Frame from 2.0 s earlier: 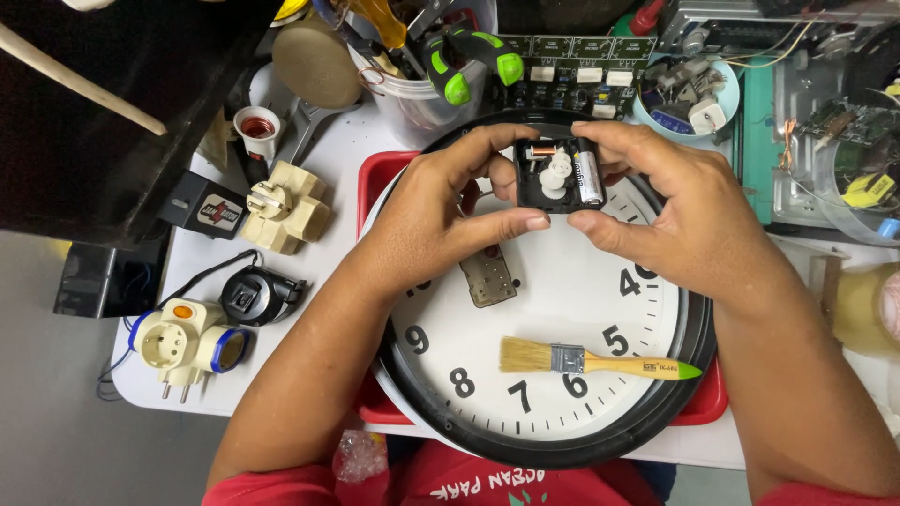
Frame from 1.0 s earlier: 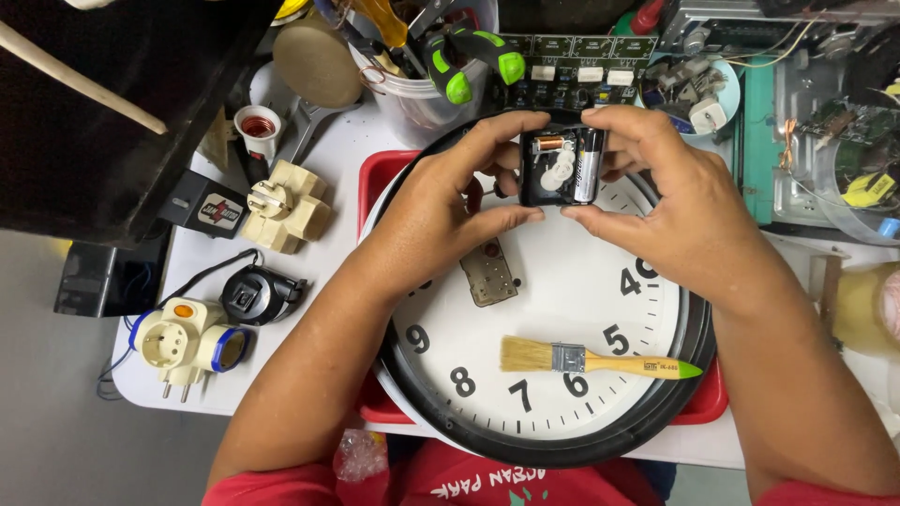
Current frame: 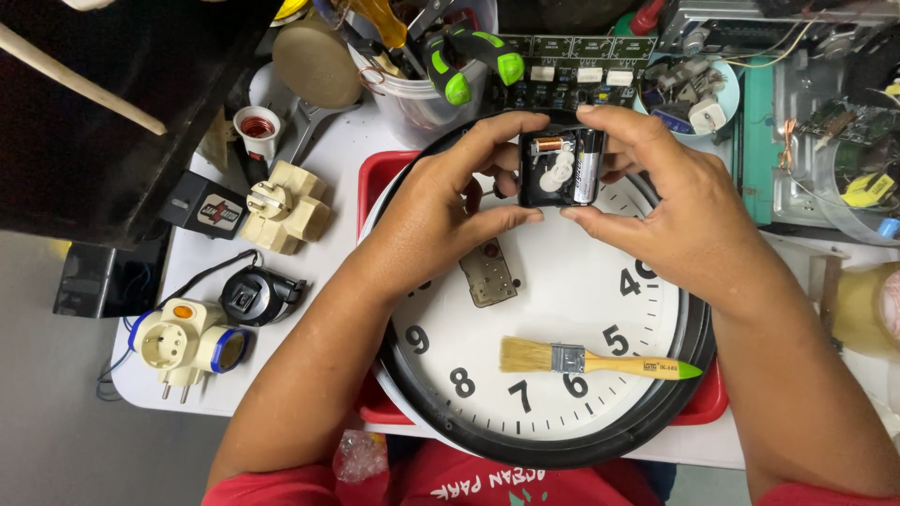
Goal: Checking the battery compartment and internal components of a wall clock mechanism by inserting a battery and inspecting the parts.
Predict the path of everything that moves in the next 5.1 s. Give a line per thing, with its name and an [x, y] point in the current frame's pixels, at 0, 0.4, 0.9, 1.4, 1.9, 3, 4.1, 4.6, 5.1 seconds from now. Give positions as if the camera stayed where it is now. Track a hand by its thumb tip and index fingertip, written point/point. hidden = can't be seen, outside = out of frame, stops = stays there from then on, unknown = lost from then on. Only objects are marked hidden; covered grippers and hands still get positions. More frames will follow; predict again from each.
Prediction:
left hand: [540, 218]/[542, 124] [540, 219]/[542, 125] [550, 233]/[545, 132] [550, 238]/[548, 134] [548, 233]/[542, 133] [548, 233]/[543, 134] [538, 216]/[543, 115] [529, 210]/[541, 114] [519, 207]/[544, 118]
right hand: [573, 219]/[584, 114] [572, 219]/[582, 117] [572, 218]/[570, 122] [571, 219]/[567, 125] [573, 217]/[573, 122] [574, 218]/[573, 125] [573, 217]/[588, 121] [567, 218]/[594, 124] [559, 214]/[596, 133]

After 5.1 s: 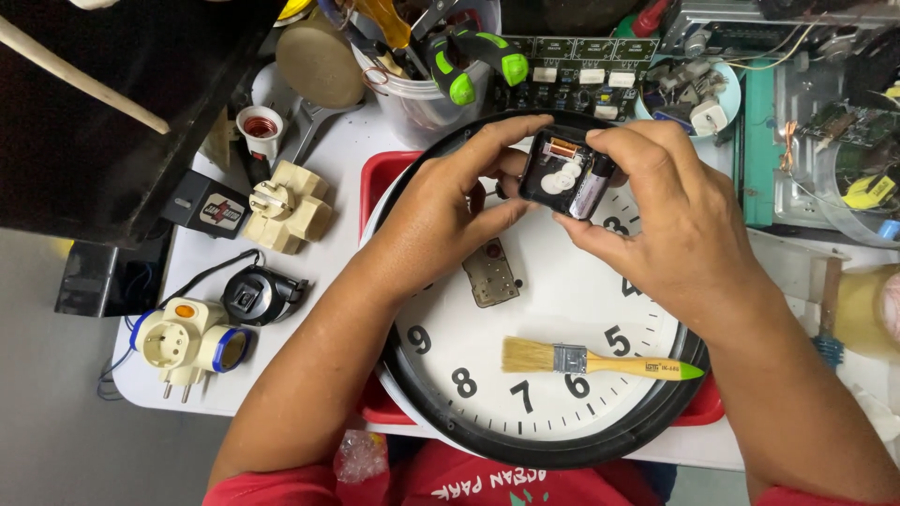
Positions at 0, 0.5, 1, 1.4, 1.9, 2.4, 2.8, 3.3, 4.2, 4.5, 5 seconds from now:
left hand: [522, 207]/[548, 119] [533, 207]/[540, 146] [537, 207]/[536, 179] [538, 206]/[535, 180] [537, 206]/[535, 180] [536, 206]/[534, 180] [536, 207]/[534, 179] [534, 206]/[537, 159] [539, 214]/[541, 109] stops

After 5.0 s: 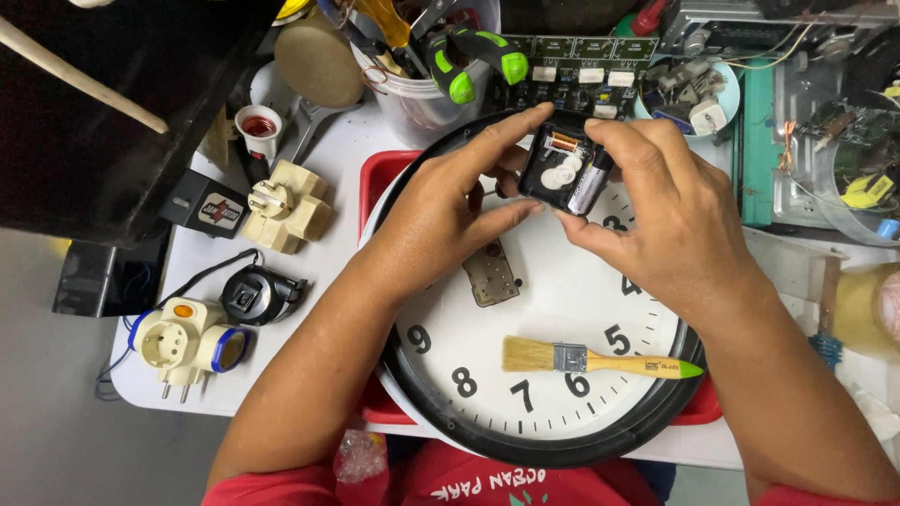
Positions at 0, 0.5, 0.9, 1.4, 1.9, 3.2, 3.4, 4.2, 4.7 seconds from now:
left hand: [537, 211]/[541, 107] [537, 208]/[542, 108] [538, 208]/[543, 108] [539, 208]/[544, 108] [539, 209]/[544, 109] [550, 221]/[545, 121] [550, 220]/[544, 121] [551, 223]/[545, 137] [544, 216]/[537, 121]

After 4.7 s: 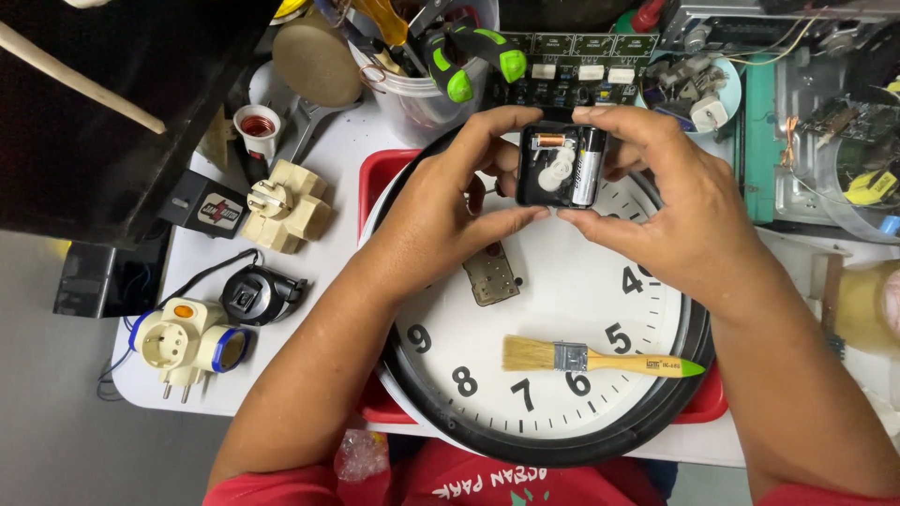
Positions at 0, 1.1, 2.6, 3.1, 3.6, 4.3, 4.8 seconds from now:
black clock mechanism with battery: [561, 164] [552, 174] [550, 190] [549, 177] [548, 181] [543, 168] [541, 164]
left hand: [543, 214]/[535, 120] [544, 221]/[543, 130] [539, 238]/[549, 151] [540, 225]/[543, 140] [543, 229]/[542, 143] [540, 218]/[535, 130] [543, 216]/[532, 129]
right hand: [571, 219]/[597, 115] [564, 225]/[602, 139] [564, 238]/[602, 171] [567, 229]/[586, 139] [567, 233]/[585, 150] [567, 220]/[571, 122] [572, 198]/[587, 135]

